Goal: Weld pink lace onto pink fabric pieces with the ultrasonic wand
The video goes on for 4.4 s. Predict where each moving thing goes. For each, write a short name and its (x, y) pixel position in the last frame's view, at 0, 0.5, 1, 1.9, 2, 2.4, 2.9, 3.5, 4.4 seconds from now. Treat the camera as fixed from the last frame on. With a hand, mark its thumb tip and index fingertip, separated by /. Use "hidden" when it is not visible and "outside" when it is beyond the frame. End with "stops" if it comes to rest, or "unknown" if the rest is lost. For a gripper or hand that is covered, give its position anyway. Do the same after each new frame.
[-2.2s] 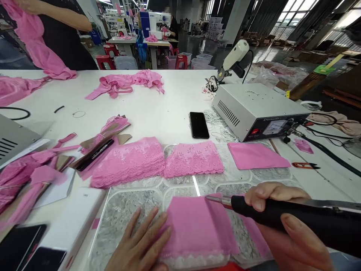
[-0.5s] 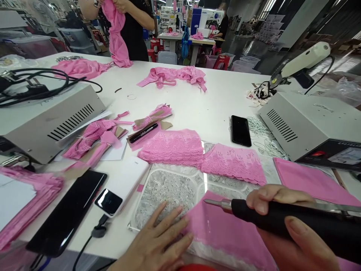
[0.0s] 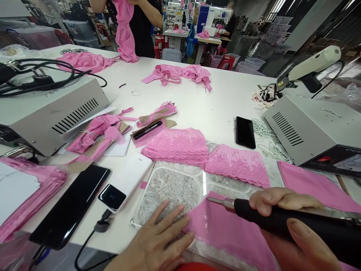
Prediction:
black ultrasonic welding wand: (299, 224) (284, 232) (268, 241) hidden hidden outside outside outside outside
left hand: (181, 249)/(193, 236) (179, 253)/(192, 242) (180, 259)/(191, 244) unknown
right hand: (289, 218)/(285, 208) (283, 228)/(274, 216) (276, 239)/(264, 225) unknown

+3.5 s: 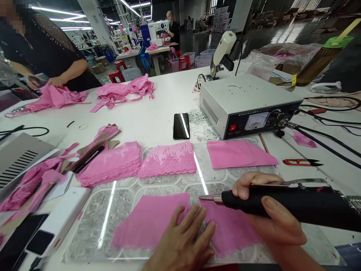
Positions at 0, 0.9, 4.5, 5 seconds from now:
black ultrasonic welding wand: (288, 203) outside outside outside
left hand: (213, 246)/(214, 223) (202, 229)/(211, 217) unknown
right hand: (264, 196)/(257, 185) outside outside outside

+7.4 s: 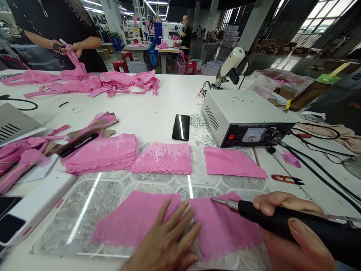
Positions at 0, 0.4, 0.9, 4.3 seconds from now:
black ultrasonic welding wand: (299, 225) (288, 228) (278, 235) (333, 270)
pink fabric panel with lace: (226, 225) (226, 225) (226, 225) (188, 219)
left hand: (196, 251)/(200, 225) (197, 254)/(200, 231) (199, 268)/(200, 246) (164, 191)/(170, 191)
right hand: (289, 219)/(287, 210) (288, 223)/(285, 214) (268, 228)/(262, 217) (233, 262)/(236, 248)

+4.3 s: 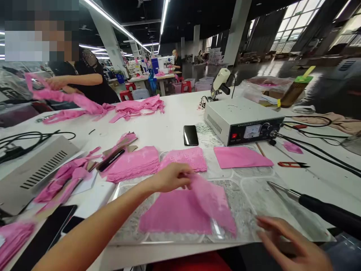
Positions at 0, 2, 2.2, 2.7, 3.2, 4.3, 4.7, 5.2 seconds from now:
pink fabric panel with lace: (174, 213) (171, 195) (145, 155) (134, 163) stops
pink fabric panel with lace: (213, 202) (168, 197) (141, 157) (130, 165) hidden hidden hidden hidden
pink lace piece: hidden hidden hidden hidden (180, 161) (179, 204) (179, 206) (181, 208)
pink lace piece: hidden hidden hidden hidden (180, 160) (179, 202) (179, 205) (181, 207)
left hand: (190, 180)/(195, 181) (134, 187)/(136, 189) (117, 150)/(118, 152) (112, 172)/(114, 176) (166, 174)/(166, 171) (152, 215)/(147, 225) (151, 218)/(146, 231) (148, 228)/(142, 237)
right hand: (259, 232)/(259, 221) (195, 185)/(200, 192) (163, 143)/(171, 149) (158, 161)/(155, 163) (190, 168)/(188, 167) (192, 217)/(186, 224) (167, 221)/(167, 228) (160, 226)/(158, 233)

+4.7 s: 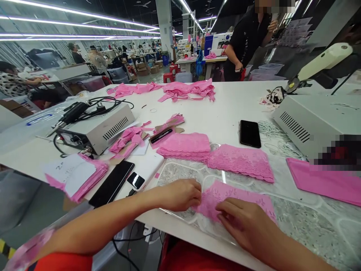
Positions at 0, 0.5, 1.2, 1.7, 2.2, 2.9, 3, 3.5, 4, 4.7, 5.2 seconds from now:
pink lace piece: (237, 205) (231, 208) (232, 209) (233, 209) (233, 209) (232, 213) (235, 214) (265, 209) (351, 228) outside outside
pink lace piece: (237, 203) (236, 207) (237, 206) (238, 206) (238, 206) (235, 208) (238, 209) (349, 245) (358, 255) outside outside
plain pink fabric piece: (326, 183) (326, 183) (326, 183) (326, 183) (326, 183) (326, 183) (326, 183) (326, 183) (326, 183) (343, 180) (334, 178)
left hand: (200, 201)/(195, 211) (194, 208)/(189, 213) (193, 206)/(190, 210) (191, 201)/(191, 207) (194, 200)/(194, 206) (189, 203)/(196, 205) (191, 212)/(204, 211) (187, 208)/(208, 210) (233, 191)/(240, 200) (317, 183)/(314, 176) (319, 181)/(314, 176)
right hand: (220, 213)/(217, 219) (208, 213)/(204, 218) (208, 210)/(206, 218) (202, 210)/(203, 216) (198, 205)/(205, 214) (206, 196)/(211, 206) (215, 195)/(218, 205) outside outside outside (353, 191)/(337, 184)

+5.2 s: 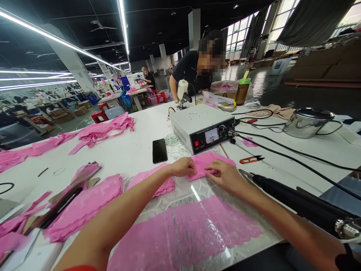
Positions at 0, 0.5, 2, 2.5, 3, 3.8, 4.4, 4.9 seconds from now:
plain pink fabric piece: (209, 163) (209, 163) (209, 163) (205, 164) (208, 165) (212, 224) (217, 221) (217, 220)
right hand: (208, 173)/(203, 172) (202, 174)/(199, 173) (203, 172)/(201, 168) (202, 169)/(203, 166) (225, 175)/(217, 173) (253, 232)/(235, 226) (254, 211)/(250, 213) (248, 207)/(252, 216)

